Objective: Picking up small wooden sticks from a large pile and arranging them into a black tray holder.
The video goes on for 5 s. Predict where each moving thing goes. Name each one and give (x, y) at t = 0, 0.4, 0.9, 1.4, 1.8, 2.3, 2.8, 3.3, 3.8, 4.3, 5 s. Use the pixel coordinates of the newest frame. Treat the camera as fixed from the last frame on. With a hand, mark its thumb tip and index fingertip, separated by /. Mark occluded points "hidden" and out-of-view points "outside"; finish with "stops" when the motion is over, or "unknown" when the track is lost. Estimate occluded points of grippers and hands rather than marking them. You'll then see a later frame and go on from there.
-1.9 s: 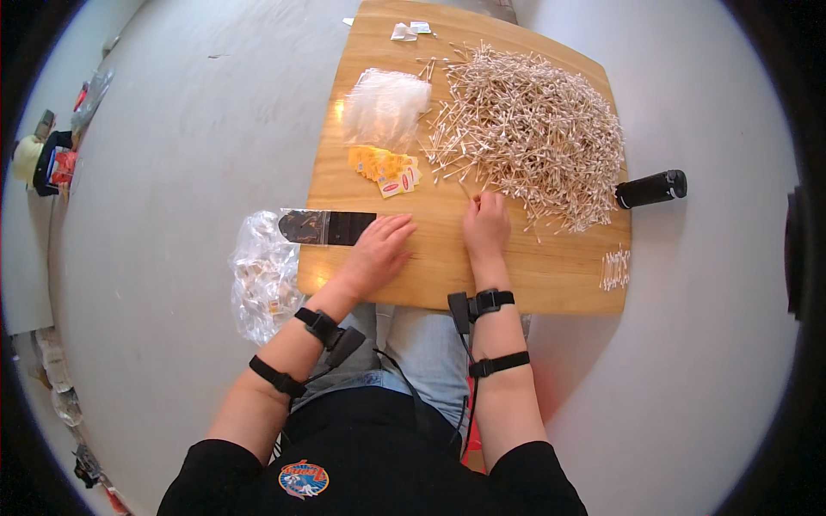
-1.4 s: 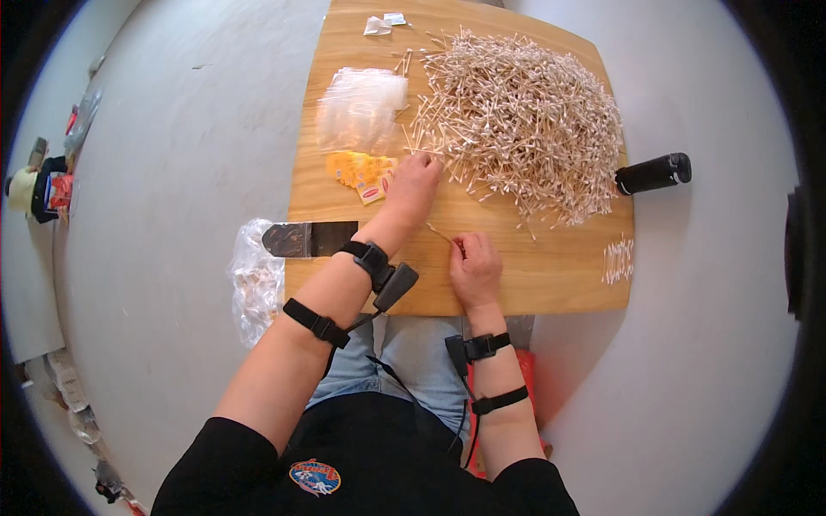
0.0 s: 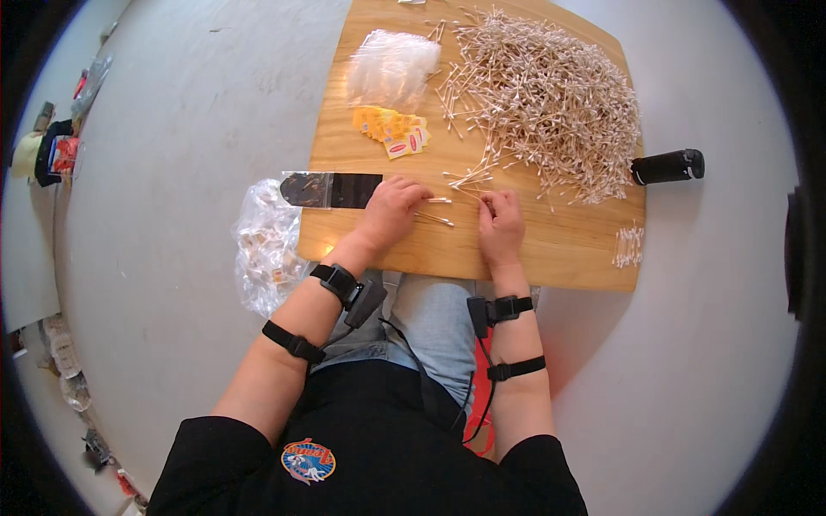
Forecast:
left hand: (419, 200)/(427, 198) (410, 202)/(419, 193) (424, 211)/(422, 206) (428, 210)/(424, 205) (425, 206)/(423, 198) (419, 201)/(420, 183) (430, 207)/(431, 191) (429, 213)/(430, 203) (429, 214)/(432, 202) (432, 212)/(427, 204) (430, 209)/(433, 199)
right hand: (480, 204)/(482, 200) (468, 218)/(469, 214) (481, 201)/(486, 195) (461, 203)/(469, 200) (470, 204)/(478, 203) (498, 186)/(503, 186) (466, 196)/(471, 192) (473, 204)/(478, 202) (475, 190)/(483, 182) (477, 173)/(481, 164) (460, 219)/(464, 215)

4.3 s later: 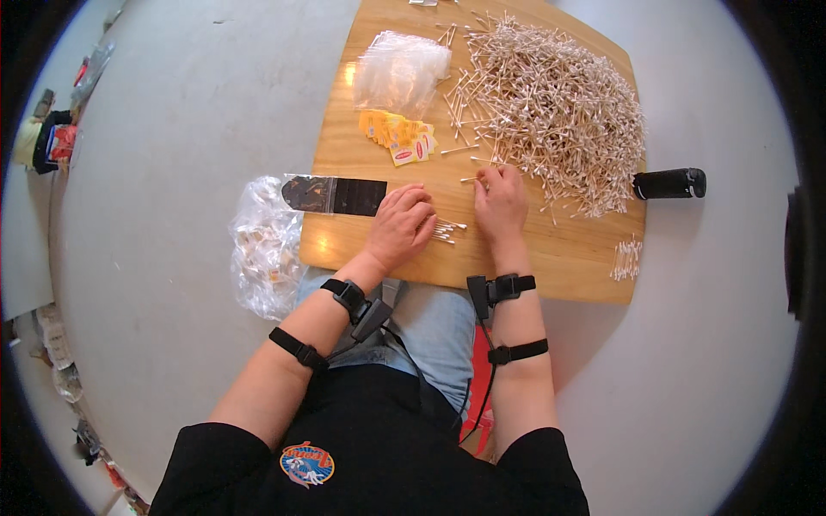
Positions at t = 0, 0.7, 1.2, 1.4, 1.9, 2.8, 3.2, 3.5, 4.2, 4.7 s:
left hand: (435, 220)/(430, 211) (433, 217)/(436, 207) (433, 217)/(432, 209) (432, 221)/(430, 213) (429, 217)/(429, 192) (437, 221)/(437, 194) (442, 226)/(439, 215) (440, 224)/(437, 206) (436, 221)/(434, 210) (420, 208)/(422, 184)
right hand: (481, 182)/(486, 173) (462, 228)/(466, 223) (462, 217)/(468, 216) (459, 201)/(465, 192) (448, 197)/(452, 194) (461, 209)/(467, 205) (458, 127)/(467, 124) (474, 144)/(482, 144) (467, 144)/(477, 146) (455, 204)/(460, 201)

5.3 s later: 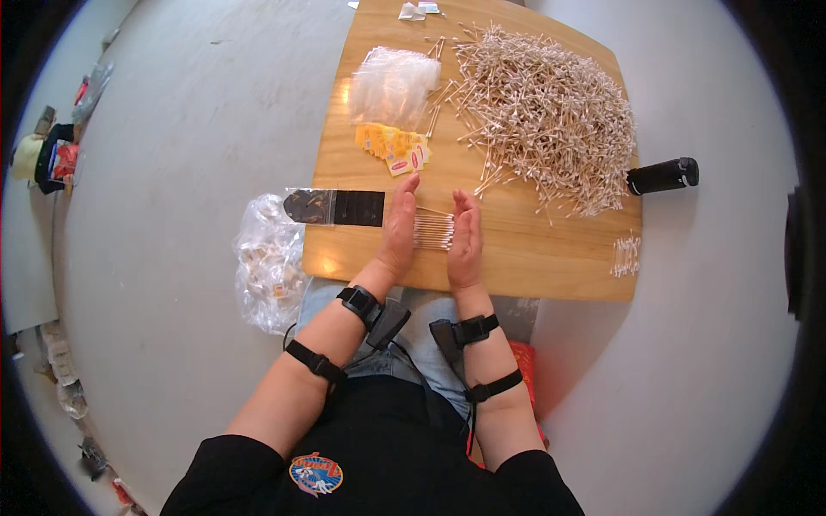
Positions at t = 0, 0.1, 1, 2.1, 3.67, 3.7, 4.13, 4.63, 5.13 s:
left hand: (407, 193)/(415, 174) (398, 192)/(409, 171) (394, 197)/(411, 179) (406, 201)/(403, 174) (424, 224)/(421, 191) stops
right hand: (466, 213)/(459, 193) (470, 212)/(461, 191) (453, 210)/(446, 190) (446, 211)/(443, 191) (450, 238)/(444, 240) (451, 237)/(444, 239) (450, 235)/(444, 235) (449, 231)/(444, 229) (449, 227)/(444, 225)

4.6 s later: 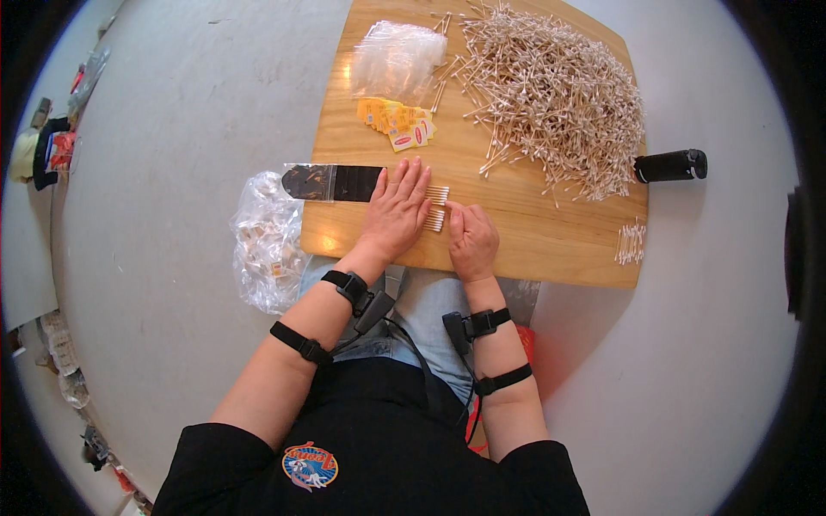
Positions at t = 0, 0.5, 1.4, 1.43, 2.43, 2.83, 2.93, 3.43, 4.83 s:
single wooden cotton swab: hidden hidden (438, 189) (438, 189) (466, 160) stops

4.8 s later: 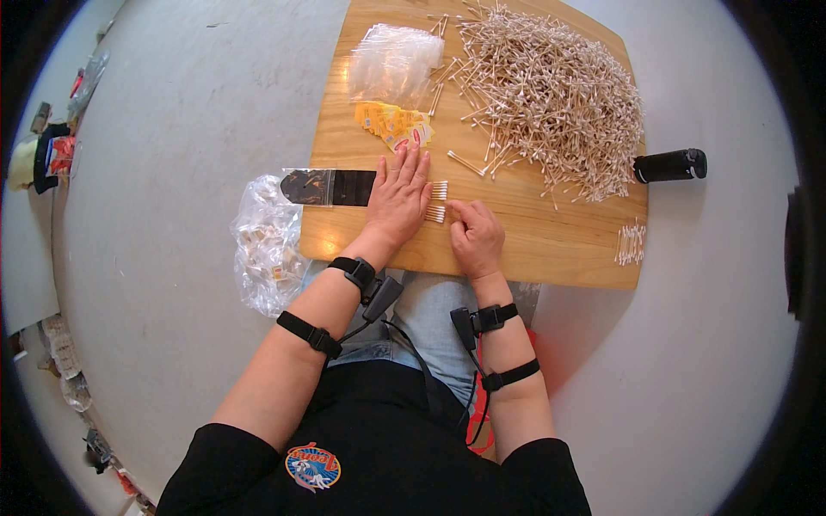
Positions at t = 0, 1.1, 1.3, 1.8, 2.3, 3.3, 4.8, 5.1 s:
bunch of wooden cotton swabs: (436, 203) (436, 202) (437, 203) (429, 199) (430, 199) (357, 190) (345, 185) (344, 185)
left hand: (430, 187)/(424, 153) (430, 186)/(424, 154) (431, 187)/(425, 155) (431, 187)/(424, 155) (435, 214)/(428, 175) (338, 193)/(330, 186) (336, 195)/(326, 200) (339, 196)/(329, 199)
right hand: (459, 220)/(449, 206) (458, 212)/(450, 192) (454, 211)/(452, 185) (432, 219)/(440, 183) (437, 219)/(447, 183) (383, 211)/(388, 172) (376, 203)/(373, 164) (366, 207)/(372, 168)

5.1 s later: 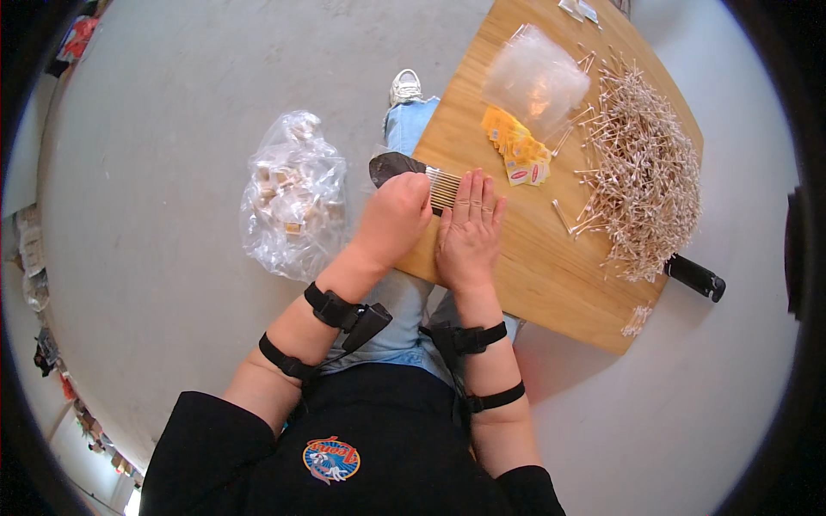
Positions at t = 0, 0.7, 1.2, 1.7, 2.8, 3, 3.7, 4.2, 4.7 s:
bunch of wooden cotton swabs: (444, 190) (428, 186) (428, 186) (424, 185) (418, 182) (415, 182) (419, 182) (437, 182) (437, 188)
left hand: (429, 195)/(419, 196) (406, 164)/(406, 152) (378, 142)/(408, 124) (380, 138)/(413, 122) (409, 145)/(402, 147) (407, 144)/(400, 145) (398, 143)/(393, 145) (440, 192)/(444, 145) (444, 206)/(446, 150)

